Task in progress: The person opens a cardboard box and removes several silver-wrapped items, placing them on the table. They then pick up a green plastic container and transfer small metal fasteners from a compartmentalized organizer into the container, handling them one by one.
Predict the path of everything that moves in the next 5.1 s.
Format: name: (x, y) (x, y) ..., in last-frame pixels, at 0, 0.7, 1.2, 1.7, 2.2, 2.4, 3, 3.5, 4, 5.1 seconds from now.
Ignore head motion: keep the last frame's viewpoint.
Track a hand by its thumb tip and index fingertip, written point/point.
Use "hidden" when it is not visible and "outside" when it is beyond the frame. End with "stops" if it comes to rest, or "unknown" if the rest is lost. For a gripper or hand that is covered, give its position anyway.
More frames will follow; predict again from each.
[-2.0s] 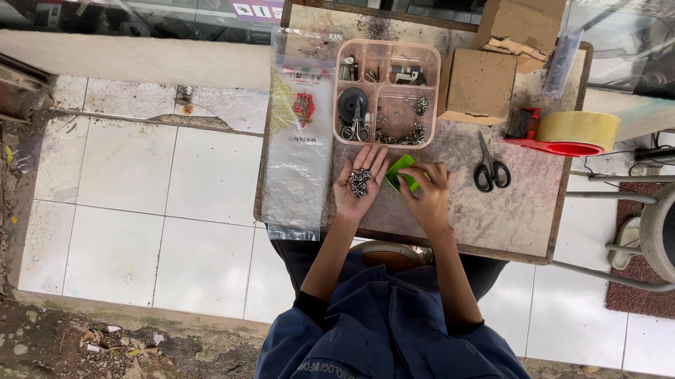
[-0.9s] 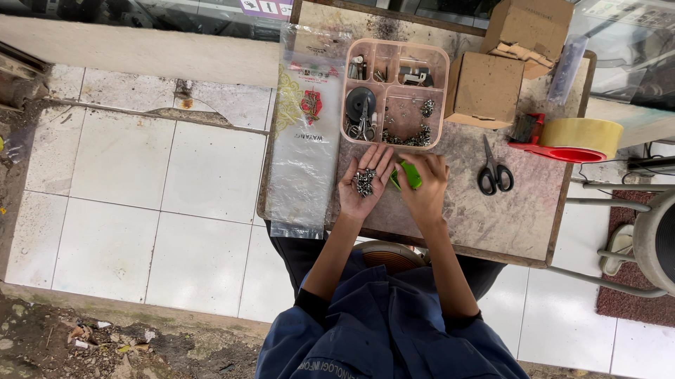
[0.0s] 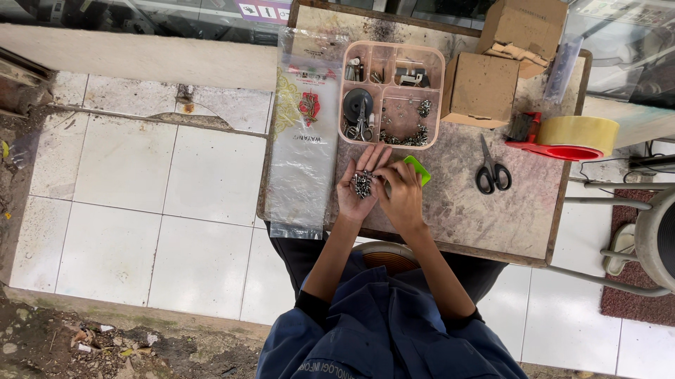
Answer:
right hand: (376, 186)/(377, 182) (413, 182)/(408, 174) (372, 178)/(363, 175) (370, 179)/(371, 175) (409, 182)/(406, 178) (403, 180)/(396, 174) (372, 184)/(370, 185) (370, 184)/(368, 189) (391, 179)/(387, 179) (367, 185)/(367, 181)

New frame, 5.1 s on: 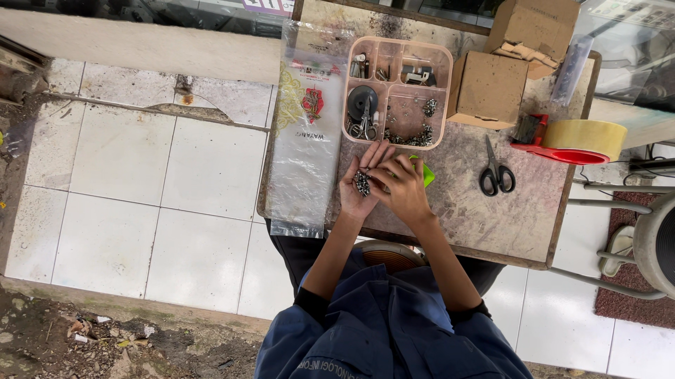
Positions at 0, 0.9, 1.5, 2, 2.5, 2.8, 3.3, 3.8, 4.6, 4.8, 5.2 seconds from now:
right hand: (371, 185)/(371, 181) (407, 180)/(408, 175) (371, 186)/(369, 177) (374, 185)/(373, 178) (378, 190)/(381, 186) (413, 183)/(415, 179) (393, 182)/(392, 179) (372, 178)/(375, 176) (367, 182)/(366, 184) (397, 181)/(396, 181) (408, 184)/(405, 181)

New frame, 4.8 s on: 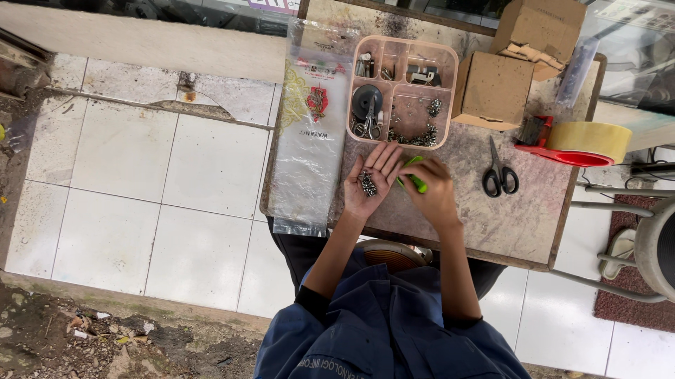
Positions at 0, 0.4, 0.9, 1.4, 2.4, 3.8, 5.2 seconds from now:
right hand: (402, 181)/(401, 180) (412, 183)/(409, 181) (365, 189)/(367, 176) (375, 178)/(375, 174) (395, 85)/(396, 83) (379, 199)/(378, 198) (378, 190)/(384, 194)

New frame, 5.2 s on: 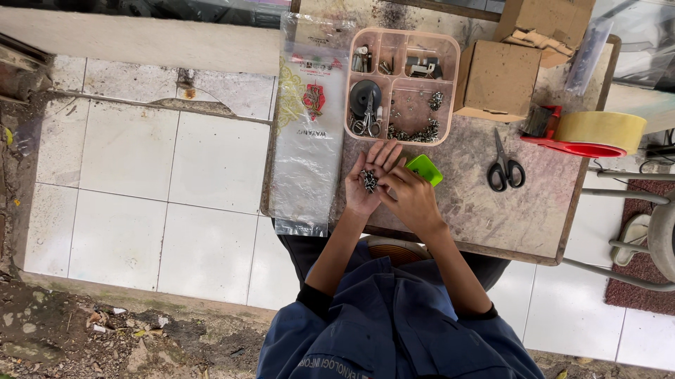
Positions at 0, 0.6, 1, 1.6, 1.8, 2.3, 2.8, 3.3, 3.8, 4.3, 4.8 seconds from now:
right hand: (378, 190)/(384, 193) (421, 181)/(420, 179) (415, 183)/(415, 179) (376, 196)/(380, 193) (373, 194)/(374, 189) (375, 190)/(377, 194) (378, 191)/(381, 192) (376, 191)/(378, 193) (437, 181)/(436, 180) (428, 188)/(424, 184) (377, 198)/(374, 185)

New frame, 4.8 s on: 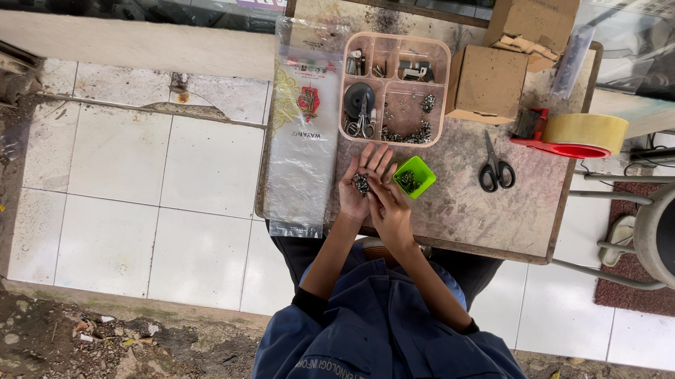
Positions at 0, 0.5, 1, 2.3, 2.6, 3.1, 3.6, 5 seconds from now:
right hand: (372, 197)/(369, 185) (372, 198)/(374, 196) (374, 201)/(376, 198) (396, 194)/(394, 190) (369, 203)/(371, 196) (370, 203)/(369, 196) (364, 204)/(374, 199) (408, 194)/(410, 192)

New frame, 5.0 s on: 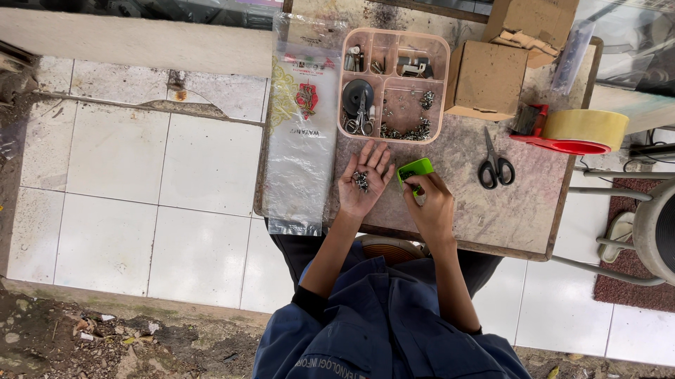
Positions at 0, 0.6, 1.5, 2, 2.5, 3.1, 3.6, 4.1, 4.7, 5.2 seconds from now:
left hand: (355, 161)/(373, 145) (355, 161)/(374, 145) (355, 161)/(374, 145) (355, 162)/(373, 146) (355, 162)/(374, 147) (355, 163)/(375, 147) (354, 162)/(373, 147) (355, 162)/(374, 146) (342, 159)/(353, 146) (422, 102)/(433, 102)
right hand: (408, 192)/(409, 189) (402, 190)/(404, 187) (401, 190)/(402, 185) (364, 199)/(367, 197) (366, 199)/(369, 196) (370, 198)/(371, 197) (412, 190)/(409, 188) (431, 186)/(430, 183) (453, 184)/(451, 179) (450, 186)/(450, 180)

